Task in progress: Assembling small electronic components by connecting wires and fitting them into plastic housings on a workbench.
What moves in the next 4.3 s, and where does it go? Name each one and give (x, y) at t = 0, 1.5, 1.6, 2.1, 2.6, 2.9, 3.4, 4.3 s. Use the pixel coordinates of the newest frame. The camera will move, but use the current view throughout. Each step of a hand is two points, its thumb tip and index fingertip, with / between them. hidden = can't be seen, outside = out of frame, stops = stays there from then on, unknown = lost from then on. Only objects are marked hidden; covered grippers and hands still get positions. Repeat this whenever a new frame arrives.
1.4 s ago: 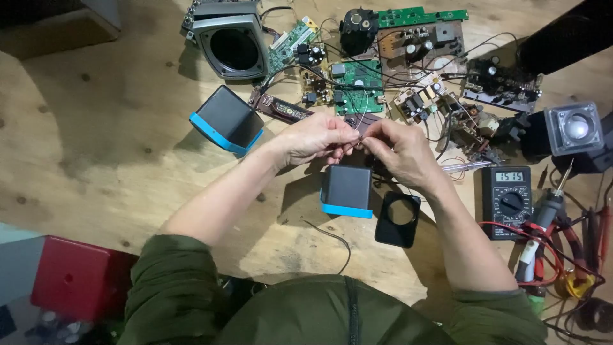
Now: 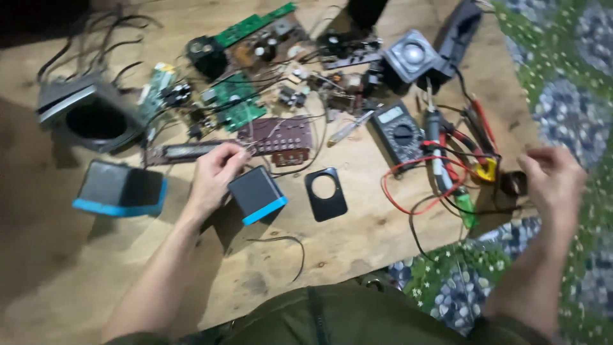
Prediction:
black electrical tape roll: (514, 184) (291, 136) (276, 133) (265, 119) (257, 118) (256, 122) (244, 132) (261, 115)
thin speaker wires: (247, 150) (243, 159) (234, 154) hidden hidden hidden hidden hidden
left hand: (245, 154)/(247, 161) (237, 164)/(238, 164) (229, 160)/(227, 161) (251, 121)/(246, 106) (244, 120)/(236, 100) (250, 129)/(235, 101) (242, 122)/(241, 115) (254, 129)/(249, 120)
right hand: (524, 157)/(530, 153) (293, 127)/(290, 120) (278, 125)/(275, 117) (268, 105)/(267, 97) (270, 112)/(264, 97) (268, 120)/(264, 107) (264, 130)/(258, 122) (264, 106)/(267, 117)

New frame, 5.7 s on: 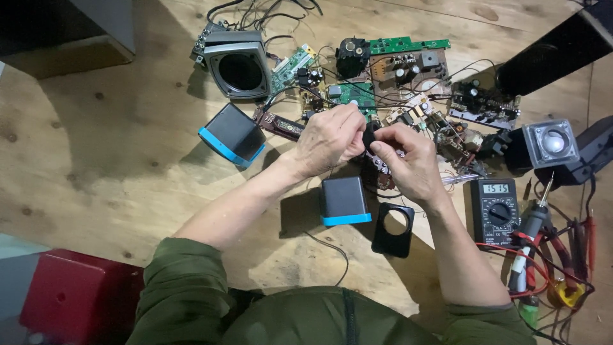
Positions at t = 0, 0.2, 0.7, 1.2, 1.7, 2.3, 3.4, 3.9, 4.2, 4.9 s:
black electrical tape roll: (371, 135) (370, 136) (374, 136) (371, 134) (367, 135) (375, 142) (380, 144) stops
left hand: (362, 129)/(356, 130) (361, 126)/(357, 129) (373, 132)/(374, 125) (366, 122)/(361, 123) (352, 109)/(350, 111) (357, 114)/(360, 114) (362, 114)/(364, 116) (362, 114)/(363, 116) (361, 114)/(362, 116) (362, 117)/(359, 123)
right hand: (373, 141)/(372, 139) (374, 141)/(373, 141) (379, 142)/(378, 140) (373, 141)/(374, 140) (368, 147)/(370, 143) (394, 149)/(390, 133) (592, 259)/(598, 258) (591, 250)/(598, 247) (580, 246)/(590, 253) (596, 208)/(575, 196)

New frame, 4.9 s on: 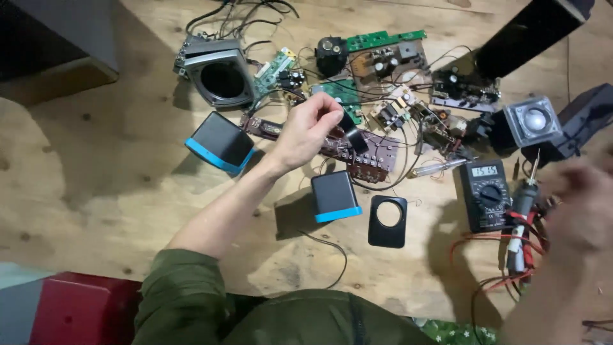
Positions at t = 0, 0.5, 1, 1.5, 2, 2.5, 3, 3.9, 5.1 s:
black electrical tape roll: (356, 140) (351, 128) (357, 132) (362, 131) (358, 130) (359, 121) (364, 119) (367, 122) (363, 131)
small knife with dark handle: hidden hidden (379, 134) (373, 137) (389, 117) (363, 123) (356, 124) (355, 132) (352, 136)
left hand: (340, 112)/(338, 118) (337, 114)/(341, 111) (333, 106)/(348, 107) (350, 133)/(351, 130) (345, 126)/(345, 125) (343, 118)/(343, 119) (343, 119)/(342, 118) (350, 128)/(347, 123) (348, 129)/(345, 124)
right hand: (576, 180)/(556, 170) (346, 138)/(356, 130) (358, 139)/(362, 130) (362, 140)/(361, 136) (367, 126)/(368, 116) (368, 130)/(366, 133) (362, 132)/(359, 136) (359, 143)/(358, 150) (354, 148)/(357, 158)

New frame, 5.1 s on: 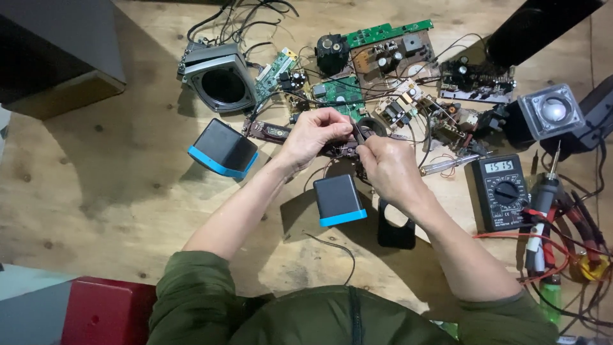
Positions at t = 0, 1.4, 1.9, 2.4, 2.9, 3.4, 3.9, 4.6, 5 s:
black electrical tape roll: (371, 130) (368, 134) (370, 135) (368, 137) (363, 141) (377, 140) outside (594, 193) (589, 194)
small knife with dark handle: (359, 136) (360, 136) (361, 136) (358, 138) (374, 123) (397, 113) outside hidden hidden
small piece of black tape: hidden hidden hidden hidden hidden (353, 118) (346, 112) (343, 108) (354, 114)
left hand: (354, 129)/(351, 124) (358, 131)/(355, 126) (357, 130)/(355, 126) (353, 123)/(351, 122) (356, 120)/(356, 118) (353, 113)/(353, 115) (346, 111)/(344, 108) (339, 106)/(339, 111) (350, 116)/(352, 109)
right hand: (361, 148)/(365, 159) (359, 147)/(363, 159) (354, 144)/(360, 157) (353, 148)/(362, 162) (367, 134)/(369, 147) (387, 133)/(388, 130) outside (602, 197)/(600, 185) (504, 173)/(505, 173)

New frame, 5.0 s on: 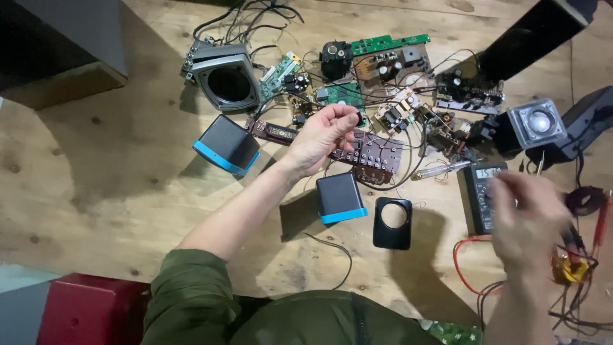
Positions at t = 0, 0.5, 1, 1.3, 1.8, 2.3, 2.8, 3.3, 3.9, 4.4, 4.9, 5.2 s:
small piece of black tape: (358, 117) (364, 134) (370, 125) (381, 123) (383, 129) (384, 123) (375, 129) (374, 139) (373, 142) (370, 146) stops
thin speaker wires: (346, 146) (346, 146) (346, 146) (346, 146) (341, 147) (357, 141) (357, 137) (347, 158) (352, 154) stops
left hand: (355, 118)/(356, 113) (365, 134)/(358, 111) (368, 139)/(363, 108) (346, 131)/(345, 128) (337, 147)/(336, 152) (356, 144)/(351, 137) (356, 136)/(354, 132) (341, 166)/(342, 166) (345, 156)/(349, 156) (347, 149)/(348, 157) (346, 153)/(348, 151) (347, 151)/(348, 152)
right hand: (496, 177)/(497, 177) (366, 133)/(366, 131) (380, 119)/(377, 123) (390, 119)/(390, 124) (392, 123)/(390, 129) (394, 118)/(390, 124) (383, 122)/(380, 129) (381, 130)/(377, 138) (379, 133)/(373, 141) (376, 137)/(370, 143) stops

